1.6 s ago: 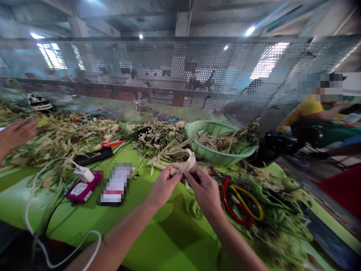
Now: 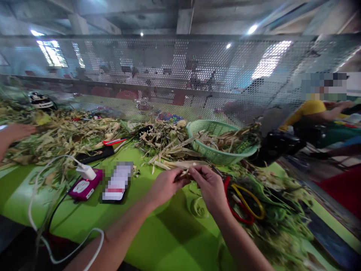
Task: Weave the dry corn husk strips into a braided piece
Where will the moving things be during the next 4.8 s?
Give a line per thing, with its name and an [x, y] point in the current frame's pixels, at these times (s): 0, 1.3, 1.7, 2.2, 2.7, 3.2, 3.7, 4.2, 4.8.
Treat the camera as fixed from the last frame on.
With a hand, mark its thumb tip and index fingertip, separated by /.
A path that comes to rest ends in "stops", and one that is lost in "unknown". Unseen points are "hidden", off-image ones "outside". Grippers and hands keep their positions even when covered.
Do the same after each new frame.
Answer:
partly woven pale corn husk strips: [187, 172] [181, 165] [184, 169] [182, 170] [182, 170] [183, 171] [181, 172] [180, 173] [180, 176]
left hand: [190, 180]/[190, 179] [180, 165]/[179, 171] [187, 171]/[187, 173] [185, 174]/[187, 173] [185, 177]/[189, 172] [186, 178]/[189, 175] [187, 178]/[189, 176] [185, 181]/[184, 181] [188, 186]/[190, 183]
right hand: [191, 168]/[189, 171] [194, 166]/[190, 164] [189, 171]/[188, 172] [190, 177]/[190, 181] [189, 175]/[189, 179] [190, 175]/[190, 180] [187, 175]/[186, 177] [186, 177]/[183, 177] [185, 177]/[181, 173]

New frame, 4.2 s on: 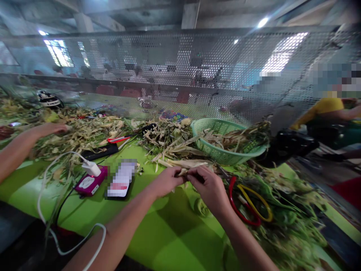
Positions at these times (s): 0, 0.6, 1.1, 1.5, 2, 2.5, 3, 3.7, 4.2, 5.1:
partly woven pale corn husk strips: [184, 172] [185, 175] [184, 178] [184, 175] [184, 176] [184, 181] [183, 176] stops
left hand: [189, 180]/[188, 180] [192, 185]/[194, 183] [197, 189]/[193, 190] [194, 184]/[192, 184] [194, 187]/[193, 186] [191, 194]/[191, 191] [192, 185]/[188, 185] [192, 187]/[190, 183] [193, 188]/[187, 187] [193, 187]/[190, 184]
right hand: [190, 176]/[187, 176] [189, 176]/[185, 171] [188, 178]/[188, 176] [190, 175]/[188, 174] [189, 177]/[187, 174] [187, 181]/[186, 181] [188, 178]/[187, 173] [189, 178]/[185, 170] [189, 177]/[181, 169] [190, 176]/[188, 176]

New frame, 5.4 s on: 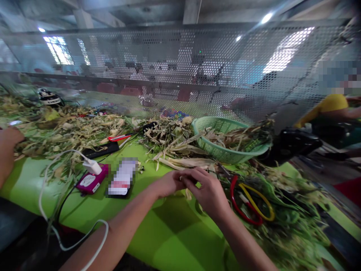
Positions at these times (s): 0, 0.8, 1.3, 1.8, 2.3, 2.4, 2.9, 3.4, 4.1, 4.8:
partly woven pale corn husk strips: [183, 178] [196, 189] [181, 166] [182, 168] [184, 165] [184, 165] [179, 164] [188, 167] [195, 176] [186, 170]
left hand: [191, 187]/[193, 184] [197, 202]/[190, 203] [191, 168]/[191, 171] [180, 156]/[184, 168] [182, 159]/[189, 164] [180, 158]/[188, 164] [177, 154]/[181, 164] [190, 166]/[189, 172] [202, 183]/[199, 184] [187, 165]/[184, 173]
right hand: [187, 179]/[181, 174] [198, 169]/[199, 172] [201, 164]/[200, 165] [195, 170]/[198, 180] [191, 171]/[194, 179] [188, 173]/[192, 181] [193, 177]/[200, 185] [196, 168]/[193, 170] [198, 168]/[198, 172] [195, 170]/[196, 178]

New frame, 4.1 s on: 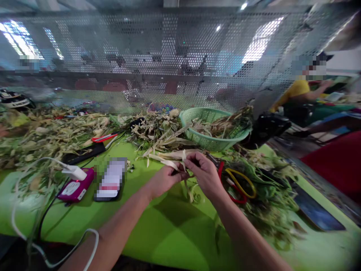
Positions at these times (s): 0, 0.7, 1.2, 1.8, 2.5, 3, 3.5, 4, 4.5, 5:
partly woven pale corn husk strips: [184, 168] [175, 163] [176, 164] [169, 157] [173, 161] [171, 159] [168, 157] [175, 155] [181, 161] [184, 163]
left hand: [190, 174]/[188, 174] [176, 158]/[173, 166] [176, 158]/[175, 165] [171, 153]/[171, 147] [175, 157]/[178, 160] [173, 157]/[174, 160] [168, 152]/[171, 158] [171, 153]/[169, 164] [181, 161]/[183, 170] [182, 162]/[184, 170]
right hand: [186, 160]/[187, 163] [183, 162]/[185, 169] [189, 157]/[191, 165] [174, 170]/[175, 170] [178, 169]/[177, 172] [173, 178]/[171, 181] [167, 184]/[167, 187] [181, 162]/[180, 163] [187, 158]/[186, 160] [189, 156]/[191, 160]

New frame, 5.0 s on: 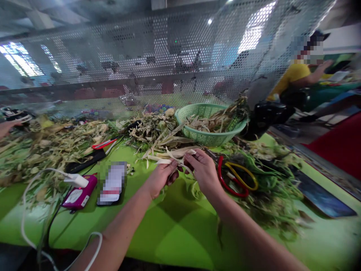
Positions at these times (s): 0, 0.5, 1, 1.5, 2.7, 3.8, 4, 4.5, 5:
partly woven pale corn husk strips: [180, 162] [182, 163] [175, 156] [168, 159] [184, 171] [178, 163] [177, 157] [170, 156] [177, 162]
left hand: [178, 161]/[181, 168] [180, 163]/[180, 172] [173, 157]/[176, 167] [170, 155]/[166, 164] [187, 174]/[189, 178] [186, 173]/[185, 178] [177, 160]/[179, 171] [168, 154]/[172, 160] [177, 160]/[179, 164]
right hand: [185, 154]/[188, 158] [189, 152]/[192, 158] [186, 152]/[186, 154] [172, 170]/[176, 177] [183, 158]/[185, 162] [180, 160]/[178, 159] [186, 155]/[185, 156] [174, 166]/[180, 174] [182, 155]/[181, 157]

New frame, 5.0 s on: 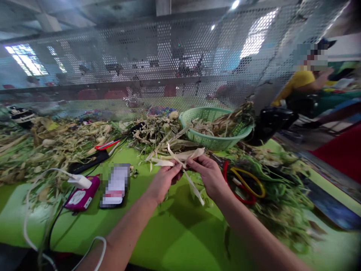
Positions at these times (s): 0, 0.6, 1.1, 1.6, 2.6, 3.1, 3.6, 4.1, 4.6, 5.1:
partly woven pale corn husk strips: [183, 166] [183, 168] [174, 158] [176, 168] [176, 160] [180, 161] [183, 162] [176, 158] [177, 166] [178, 165]
left hand: [183, 164]/[184, 169] [190, 170]/[193, 169] [175, 158]/[173, 164] unknown
right hand: [188, 159]/[187, 161] [183, 165]/[184, 163] [176, 174]/[179, 176] [179, 175]/[177, 176] [181, 170]/[178, 169] [181, 167]/[184, 170] [184, 162]/[190, 168] [181, 164]/[186, 164] [182, 167]/[180, 167] [182, 168]/[183, 168]

